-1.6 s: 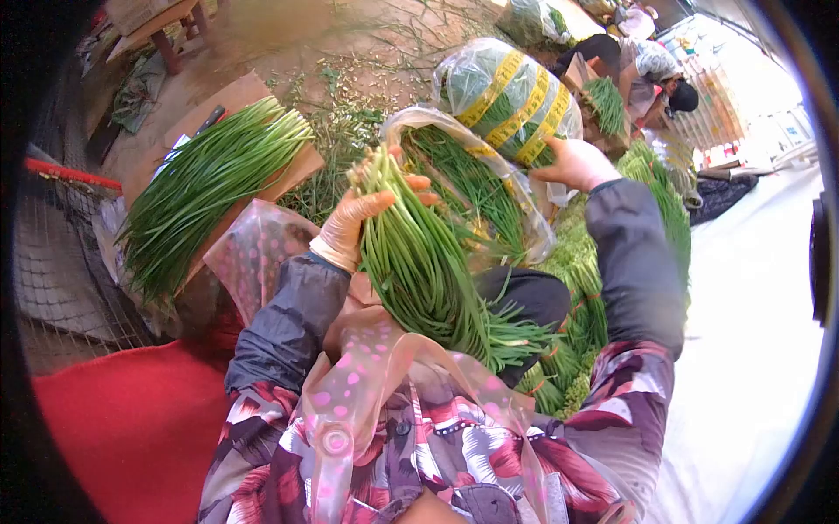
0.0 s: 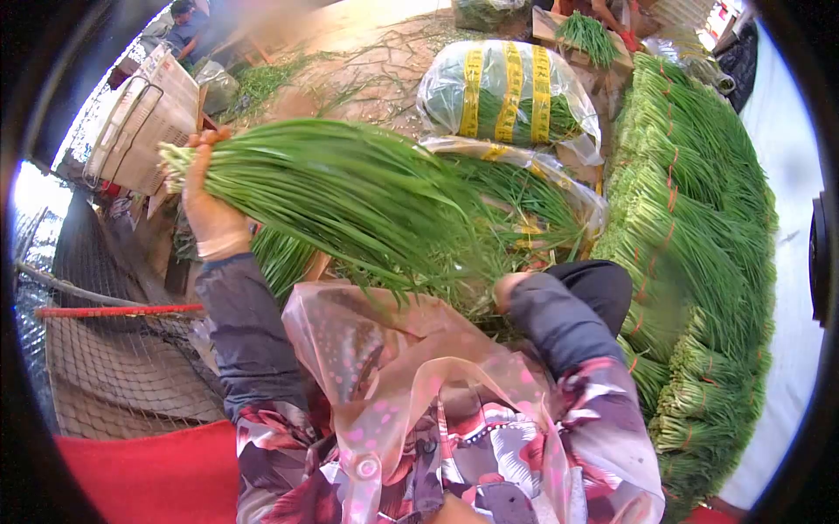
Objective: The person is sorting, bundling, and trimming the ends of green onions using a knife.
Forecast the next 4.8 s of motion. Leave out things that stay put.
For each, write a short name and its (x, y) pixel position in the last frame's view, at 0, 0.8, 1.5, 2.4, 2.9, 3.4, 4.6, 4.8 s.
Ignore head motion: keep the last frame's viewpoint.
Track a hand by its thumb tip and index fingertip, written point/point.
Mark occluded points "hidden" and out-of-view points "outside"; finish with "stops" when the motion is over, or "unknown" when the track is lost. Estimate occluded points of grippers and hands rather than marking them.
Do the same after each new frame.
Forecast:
bunch of green onions: (328, 190) (420, 210) (497, 155) (364, 199) (187, 240) (247, 263) hidden hidden
left hand: (201, 147)/(194, 136) (463, 321)/(493, 304) (375, 318)/(379, 278) (363, 218)/(396, 200) (179, 285)/(176, 274) (208, 314)/(196, 305) (486, 280)/(496, 266) (491, 261)/(495, 253)
right hand: (510, 310)/(514, 296) (452, 217)/(393, 218) (512, 162)/(482, 144) (423, 265)/(396, 269) (222, 239)/(205, 230) (276, 249)/(240, 235) (535, 212)/(546, 180) (544, 198)/(546, 183)

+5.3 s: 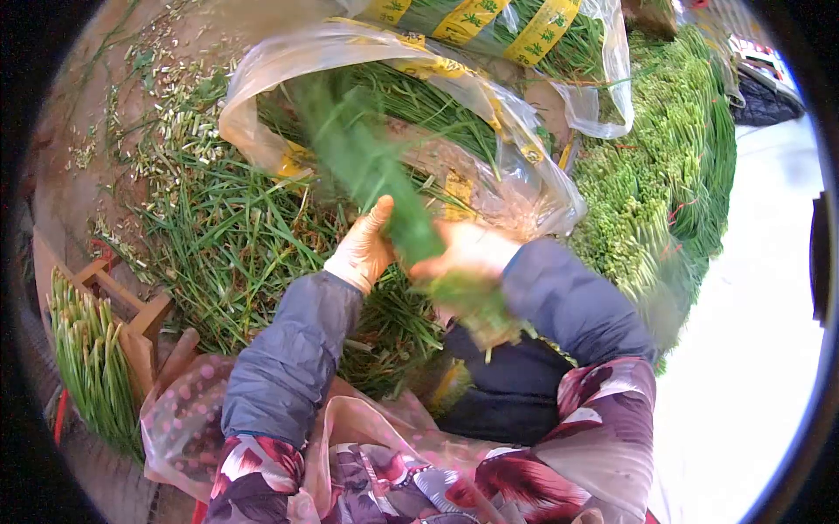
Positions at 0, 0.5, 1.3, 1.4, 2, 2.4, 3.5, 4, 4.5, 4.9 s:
bunch of green onions: (380, 183) (313, 256) (309, 310) (307, 312) (289, 289) (284, 292) (233, 332) (269, 318) (298, 367) (121, 465)
small handful of green onions: hidden hidden (440, 298) (433, 293) (422, 142) (419, 150) hidden hidden hidden hidden
left hand: (390, 199)/(402, 193) (281, 221)/(313, 185) (265, 286)/(303, 241) (256, 288)/(295, 244) (247, 277)/(282, 234) (238, 272)/(274, 227) (175, 387)/(193, 301) (232, 312)/(267, 293) (237, 438)/(279, 368) unknown
right hand: (409, 283)/(418, 239) (490, 171)/(495, 161) (466, 356)/(496, 339) (476, 350)/(496, 335) (458, 200)/(466, 188) (467, 204)/(476, 193) (473, 207)/(463, 202) (483, 174)/(488, 156) (389, 465)/(390, 443) outside

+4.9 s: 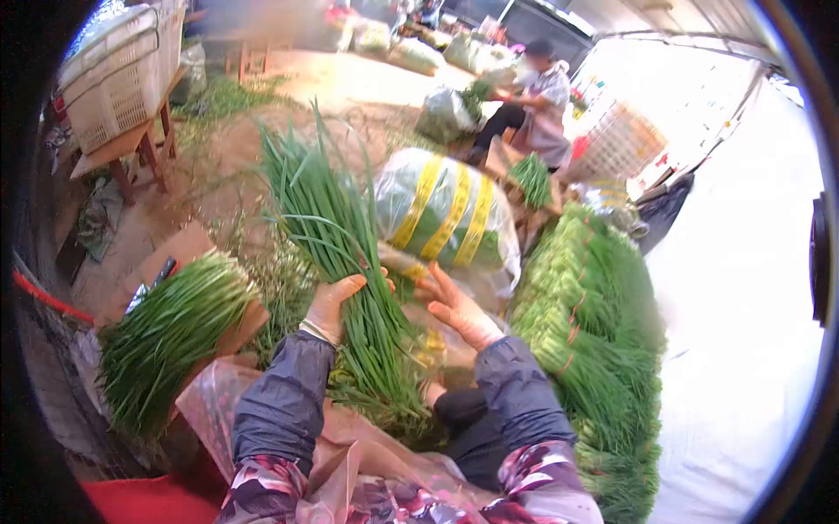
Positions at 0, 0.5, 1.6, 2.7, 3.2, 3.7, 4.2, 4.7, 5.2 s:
bunch of green onions: (347, 255) (349, 315) (389, 397) (364, 371) (392, 383) (350, 360) (344, 369) (354, 339) (343, 368)
left hand: (359, 280)/(377, 267) (350, 351)/(354, 334) (364, 362)/(389, 369) (346, 375)/(354, 365) (329, 403)/(336, 399) (335, 339)/(343, 318) (328, 388)/(338, 361) (309, 323)/(334, 300) (309, 357)/(361, 328)
right hand: (424, 310)/(433, 263) (346, 364)/(350, 327) (435, 482)/(394, 458) (400, 366)/(369, 357) (417, 367)/(391, 353) (368, 338)/(352, 315) (358, 361)/(359, 359) (377, 289)/(370, 280) (379, 379)/(373, 379)

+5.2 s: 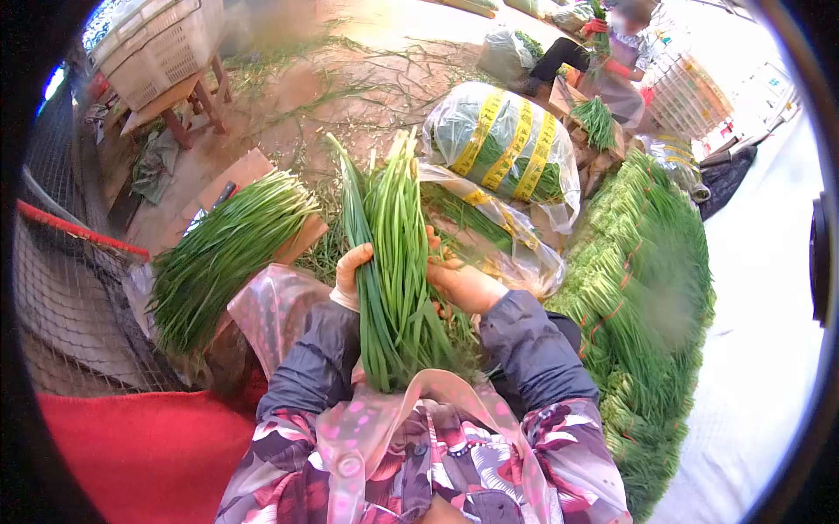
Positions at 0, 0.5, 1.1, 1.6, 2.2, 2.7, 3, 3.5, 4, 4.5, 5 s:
bunch of green onions: (393, 262) (425, 222) (425, 259) (426, 262) (447, 252) (363, 294) (333, 311) (325, 314) (303, 311) (316, 310) (321, 325)
left hand: (359, 241)/(415, 222) (421, 216)/(424, 186) (417, 246)/(421, 226) (424, 255)/(429, 241) (436, 329)/(434, 299) (297, 350)/(300, 310) (293, 358)/(290, 330) (287, 363)/(275, 333) (278, 381)/(281, 357) (290, 384)/(301, 356) (300, 381)/(310, 357)
right hand: (428, 277)/(422, 281) (431, 245)/(424, 212) (446, 256)/(434, 244) (448, 261)/(423, 256) (478, 250)/(438, 239) (552, 227)/(543, 218) (393, 291)/(393, 262) (379, 269)/(379, 266) (404, 301)/(406, 270) (429, 259)/(430, 240) (376, 279)/(367, 272)

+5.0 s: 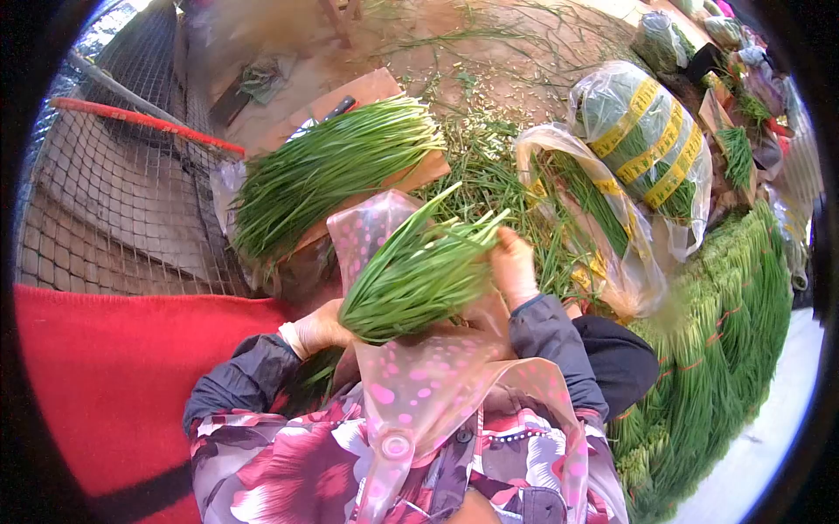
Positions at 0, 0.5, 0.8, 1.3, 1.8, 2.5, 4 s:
bunch of green onions: (413, 278) (422, 228) (443, 232) (445, 237) (461, 245) (425, 250) (413, 270)
left hand: (369, 334)/(389, 308) (355, 318)/(384, 314) (368, 320)/(364, 332) (375, 324)/(385, 327) (392, 325)/(407, 318) (377, 330)/(399, 300) (348, 315)/(357, 284)
right hand: (489, 245)/(481, 234) (527, 278)/(545, 233) (547, 238)/(541, 234) (504, 237)/(497, 241) (549, 245)/(541, 255) (471, 248)/(471, 244) (471, 279)/(477, 269)

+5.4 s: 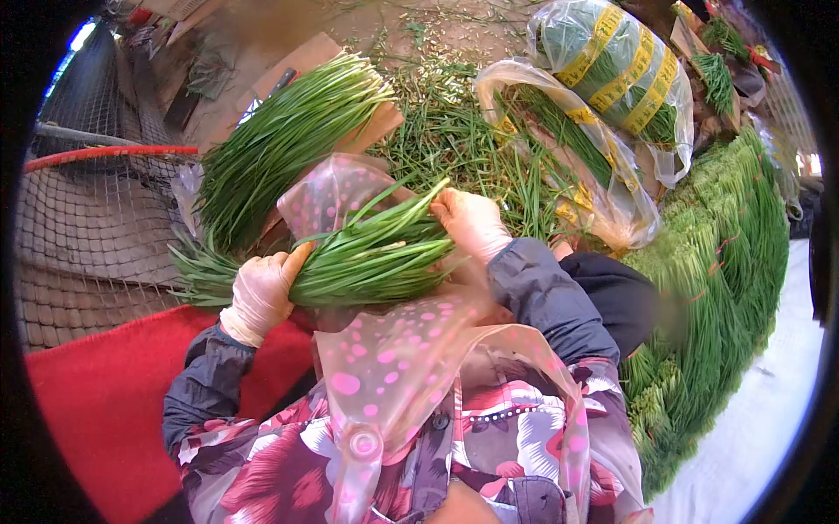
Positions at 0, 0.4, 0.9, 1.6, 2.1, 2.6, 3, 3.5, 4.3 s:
bunch of green onions: (357, 262) (361, 264) (348, 264) (354, 263) (366, 262) (368, 262) (364, 261) (359, 263) (345, 282)
left hand: (291, 287)/(311, 241) (287, 296)/(309, 246) (282, 299)/(296, 250) (290, 299)/(297, 258) (287, 301)/(296, 271) (303, 307)/(307, 276) (303, 310)/(306, 277) (281, 301)/(288, 272) (273, 299)/(287, 270)
right hand: (433, 203)/(441, 201) (472, 179)/(473, 183) (412, 238)/(411, 227) (457, 229)/(466, 226) (506, 213)/(510, 213) (435, 233)/(436, 236) (429, 202)/(423, 212) (565, 211)/(567, 199) (423, 264)/(429, 201)

